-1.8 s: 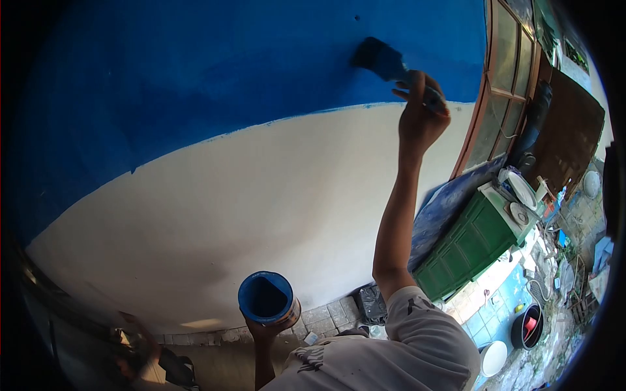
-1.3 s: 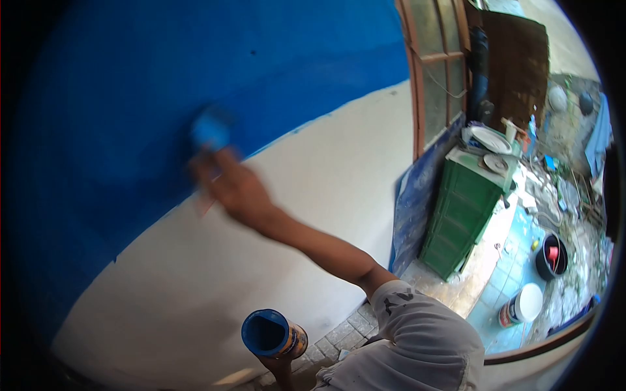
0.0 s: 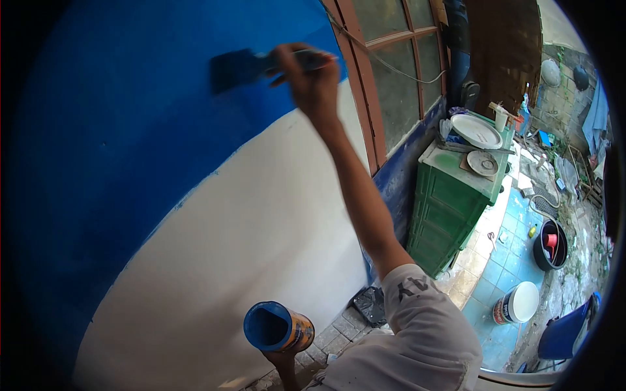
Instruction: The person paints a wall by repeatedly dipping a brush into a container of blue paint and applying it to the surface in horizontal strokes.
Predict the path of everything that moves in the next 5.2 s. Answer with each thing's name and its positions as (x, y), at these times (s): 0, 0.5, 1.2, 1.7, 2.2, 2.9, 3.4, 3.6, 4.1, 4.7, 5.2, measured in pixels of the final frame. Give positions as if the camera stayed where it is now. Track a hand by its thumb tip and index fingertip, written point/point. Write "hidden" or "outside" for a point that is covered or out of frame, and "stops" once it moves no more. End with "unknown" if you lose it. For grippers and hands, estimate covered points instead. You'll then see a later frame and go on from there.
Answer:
paintbrush: (266, 65) (234, 120) (206, 187) (323, 95) (256, 129) (195, 147) (91, 294) (93, 273) (90, 299) (102, 283) (167, 381)
can of blue paint: (278, 328) (312, 293) (305, 302) (301, 309) (289, 314) (262, 339) (228, 359) (223, 364) (208, 374) (204, 387) (194, 384)
left hand: (302, 341)/(263, 327) (337, 311)/(301, 291) (331, 314)/(291, 299) (329, 321)/(287, 309) (316, 327)/(276, 314) outside (248, 373)/(216, 359) (245, 377)/(214, 363) (229, 386)/(199, 375) outside/(196, 387) outside/(176, 383)
right hand: (277, 50)/(273, 53) (240, 140)/(237, 128) (214, 215)/(206, 197) (324, 102)/(321, 98) (270, 132)/(267, 129) (218, 154)/(214, 146) (105, 303)/(96, 293) (105, 281)/(103, 276) (102, 313)/(92, 307) (106, 296)/(108, 282) (163, 378)/(166, 375)

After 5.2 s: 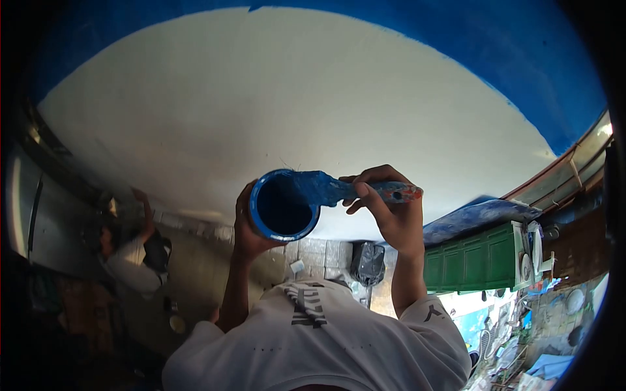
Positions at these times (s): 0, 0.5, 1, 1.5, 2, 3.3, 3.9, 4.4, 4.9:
paintbrush: (346, 191) (312, 218) (319, 230) (308, 229) (306, 230) (368, 189) (370, 188) (366, 194) (392, 204)
can of blue paint: (284, 205) (281, 211) (293, 214) (302, 215) (301, 215) hidden (307, 197) (308, 196) (337, 208)
left hand: (293, 237)/(253, 185) (291, 240)/(248, 191) (292, 233)/(265, 192) (298, 228)/(284, 197) (299, 228)/(281, 197) unknown
right hand: (360, 184)/(358, 181) (325, 234)/(321, 222) (347, 254)/(325, 247) (327, 244)/(314, 237) (333, 245)/(317, 237) (387, 184)/(381, 181) (388, 189)/(385, 182) (387, 198)/(386, 191) (410, 212)/(409, 205)

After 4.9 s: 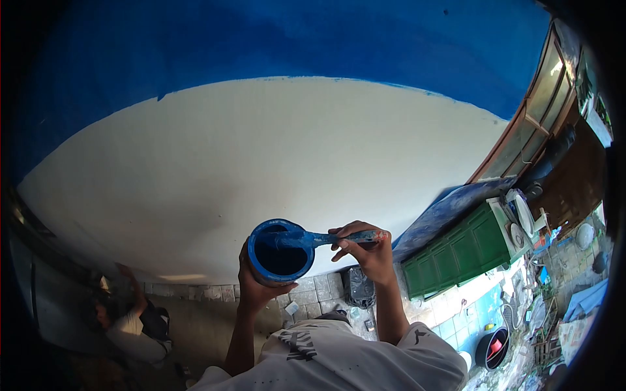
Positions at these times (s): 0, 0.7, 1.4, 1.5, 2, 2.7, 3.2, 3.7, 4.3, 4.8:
paintbrush: (319, 239) (338, 243) (401, 231) (405, 231) (375, 230) (309, 219) (303, 183) (280, 10) (207, 2) (293, 1)
can of blue paint: (281, 252) (298, 255) (335, 218) (342, 219) (336, 240) (258, 228) (242, 221) (241, 224) (229, 228) (240, 231)
left hand: (294, 284)/(252, 241) (316, 282)/(284, 230) (365, 256)/(336, 205) (369, 255)/(341, 204) (343, 272)/(310, 226) (272, 266)/(232, 212) (252, 258)/(220, 205) (251, 262)/(220, 206) (243, 263)/(209, 214) (252, 266)/(220, 217)
right hand: (339, 241)/(337, 234) (354, 245)/(350, 238) (383, 238)/(379, 233) (387, 238)/(384, 234) (389, 233)/(387, 229) (340, 213)/(336, 212) (340, 186)/(337, 180) (329, 5)/(326, 3) outside outside

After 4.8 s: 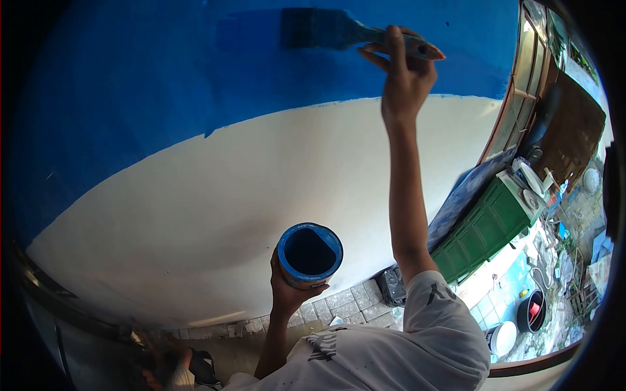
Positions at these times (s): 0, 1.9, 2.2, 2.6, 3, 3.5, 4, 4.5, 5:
paintbrush: (358, 34) (356, 56) (185, 81) (485, 65) (345, 50) (469, 71) (442, 80) (423, 71) (379, 106)
can of blue paint: (309, 255) (292, 273) (297, 276) (318, 269) (355, 260) (356, 253) (347, 258) (339, 258) (337, 257)
left hand: (327, 285)/(285, 246) (315, 302)/(273, 267) (317, 302)/(277, 269) (338, 297)/(299, 261) (374, 287)/(337, 253) (376, 279)/(337, 250) (368, 282)/(326, 255) (362, 283)/(318, 255) (359, 283)/(316, 253)
right hand: (395, 31)/(389, 25) (348, 96)/(356, 73) (193, 106)/(196, 83) (492, 61)/(489, 63) (350, 70)/(364, 60) (466, 81)/(474, 77) (453, 83)/(450, 85) (431, 82)/(434, 80) (390, 134)/(388, 125)

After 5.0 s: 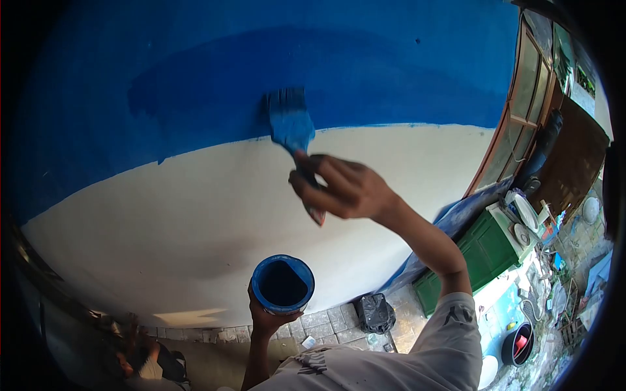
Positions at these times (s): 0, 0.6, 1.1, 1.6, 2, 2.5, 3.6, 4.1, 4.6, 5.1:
paintbrush: (296, 145) (275, 139) (422, 104) (424, 94) (440, 98) (488, 102) (306, 62) (441, 79) (105, 148) (103, 170)
can of blue paint: (282, 285) (285, 286) (282, 288) (278, 286) (293, 285) (313, 285) hidden (237, 314) (214, 318) (193, 321)
left hand: (301, 314)/(261, 278) (305, 315)/(268, 279) (302, 317)/(267, 284) (295, 312)/(261, 281) (309, 312)/(276, 279) (328, 311)/(299, 280) unknown
right hand: (312, 175)/(300, 168) (274, 176)/(272, 170) (433, 112)/(432, 111) (444, 96)/(442, 93) (428, 113)/(435, 104) (497, 101)/(495, 100) (291, 92)/(300, 72) (453, 80)/(451, 82) (116, 165)/(113, 160) (108, 200)/(98, 188)

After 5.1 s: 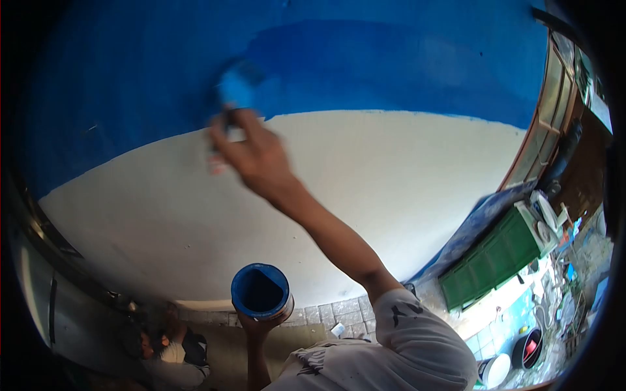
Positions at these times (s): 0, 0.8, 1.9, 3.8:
paintbrush: (232, 104) (217, 76) (392, 34) (233, 90)
can of blue paint: (262, 293) (251, 300) (252, 308) (259, 305)
left hand: (288, 316)/(248, 290) (276, 319)/(238, 300) (280, 328)/(238, 309) (285, 326)/(245, 305)
right hand: (225, 139)/(223, 121) (210, 110)/(201, 88) (407, 33)/(405, 31) (249, 109)/(234, 97)

